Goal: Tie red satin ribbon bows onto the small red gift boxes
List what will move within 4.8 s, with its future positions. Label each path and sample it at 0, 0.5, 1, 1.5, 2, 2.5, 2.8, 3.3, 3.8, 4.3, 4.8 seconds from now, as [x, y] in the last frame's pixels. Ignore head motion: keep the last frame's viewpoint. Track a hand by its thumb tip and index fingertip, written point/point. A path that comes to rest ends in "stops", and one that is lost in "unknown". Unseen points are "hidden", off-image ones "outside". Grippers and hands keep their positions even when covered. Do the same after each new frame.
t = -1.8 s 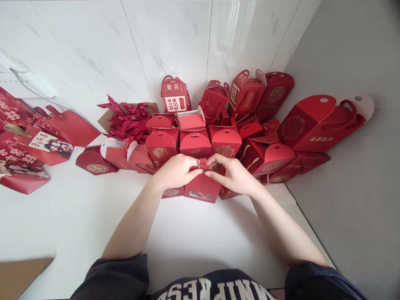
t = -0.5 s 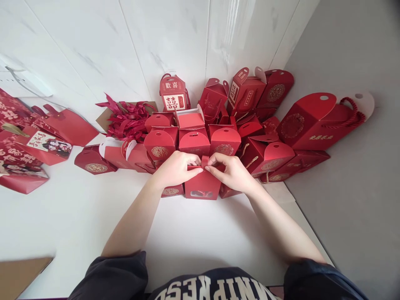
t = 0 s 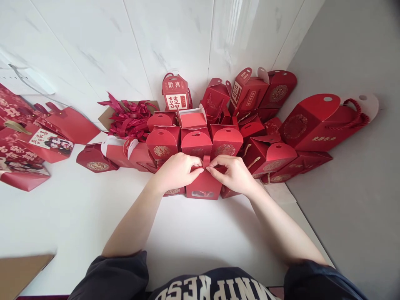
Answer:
left hand: [202, 168]/[199, 176] [202, 168]/[196, 177] [202, 170]/[204, 173] [204, 168]/[204, 173] [209, 169]/[200, 173] [205, 172]/[198, 175] [201, 169]/[194, 175] [201, 174]/[204, 169] [208, 172]/[204, 175] stops

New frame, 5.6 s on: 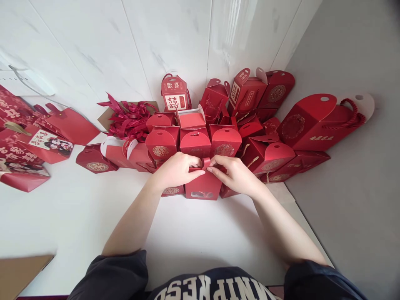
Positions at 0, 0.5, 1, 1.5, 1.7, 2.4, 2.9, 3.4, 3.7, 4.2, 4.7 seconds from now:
left hand: [202, 171]/[202, 174] [200, 170]/[201, 173] [202, 169]/[203, 175] [206, 169]/[202, 171] [208, 171]/[201, 172] [202, 169]/[203, 173] [197, 169]/[198, 170] [196, 167]/[200, 166] [196, 167]/[199, 168] [203, 171]/[203, 167] [203, 170]/[198, 172]
right hand: [211, 169]/[212, 172] [211, 171]/[214, 174] [211, 171]/[211, 174] [214, 171]/[213, 173] [213, 169]/[213, 170] [208, 169]/[211, 171] [210, 169]/[209, 169] [210, 167]/[207, 168] [210, 168]/[207, 168] [213, 166]/[206, 168] [213, 164]/[205, 164]

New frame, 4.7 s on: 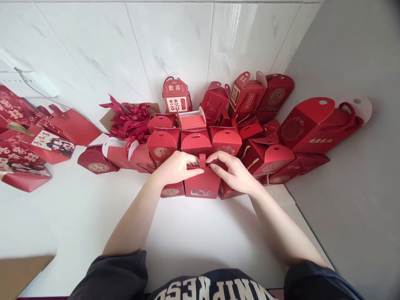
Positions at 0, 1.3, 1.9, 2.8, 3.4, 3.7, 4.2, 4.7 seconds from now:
red gift box with window and ribbon loop: [202, 183] [201, 186] [201, 192] [202, 184] stops
left hand: [203, 171]/[199, 173] [198, 171]/[202, 175] [206, 188]/[201, 181] [205, 175]/[206, 172] [205, 171]/[202, 171] [202, 169]/[204, 171] [203, 168]/[203, 170] [206, 171]/[206, 171]
right hand: [213, 165]/[206, 165] [212, 172]/[211, 179] [211, 174]/[209, 167] [216, 165]/[202, 160] [212, 167]/[212, 171] [213, 167]/[211, 170] [213, 166]/[209, 170] [208, 167]/[211, 169]

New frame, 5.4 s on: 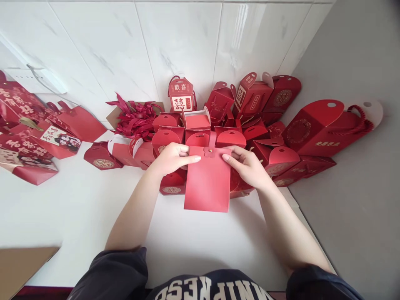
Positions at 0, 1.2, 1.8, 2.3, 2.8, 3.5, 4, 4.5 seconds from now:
red gift box with window and ribbon loop: [208, 179] hidden hidden [48, 184] [37, 166] [42, 154] [19, 156] [11, 152]
right hand: [225, 157]/[218, 153] [211, 201]/[205, 209] [225, 180]/[225, 175] [227, 169]/[226, 160] [225, 169]/[221, 162] [221, 167]/[216, 161] [222, 166]/[215, 161] [260, 148]/[261, 136]

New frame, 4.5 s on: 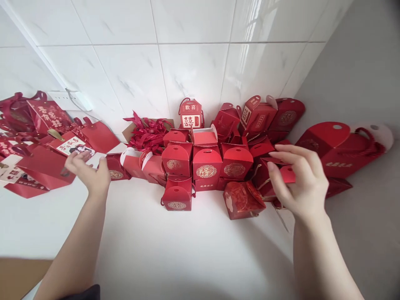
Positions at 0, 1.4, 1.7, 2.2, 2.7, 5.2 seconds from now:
red gift box with wedding couple picture: [261, 148] [259, 148] [262, 147] [274, 107] [251, 187] [209, 215]
left hand: [105, 158]/[87, 151] [198, 178]/[209, 160] [198, 178]/[208, 160] [199, 177]/[209, 160] [172, 152]/[176, 145] [123, 95]/[127, 91]
right hand: [270, 167]/[270, 155] [243, 142]/[247, 142] [250, 138]/[253, 139] [288, 89]/[288, 91] [261, 135]/[262, 143] [225, 191]/[227, 199]

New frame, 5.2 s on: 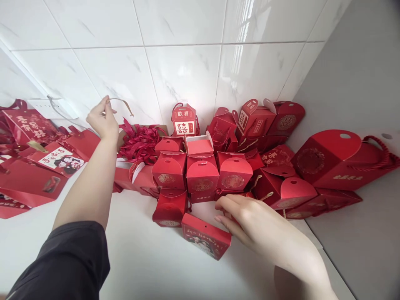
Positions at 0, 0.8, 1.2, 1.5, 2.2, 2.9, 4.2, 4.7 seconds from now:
gold ribbon strip: [123, 101] [205, 169] [199, 170] [205, 170] [198, 170] [192, 172] [195, 183] [195, 175]
small gold fastener stud: hidden [213, 205] [207, 198] [204, 193] hidden hidden [206, 200] [203, 194]
left hand: [109, 104]/[115, 99] [177, 168]/[182, 161] [207, 197]/[204, 195] [204, 196]/[201, 196] [202, 194]/[196, 196] [200, 196]/[204, 193] [206, 217]/[202, 212] [196, 196]/[201, 195]
right hand: [224, 215]/[227, 224] [215, 200]/[215, 200] [205, 189]/[202, 190] [206, 190]/[210, 185] [204, 199]/[202, 199] [206, 197]/[205, 195] [209, 201]/[209, 200] [208, 196]/[205, 194]

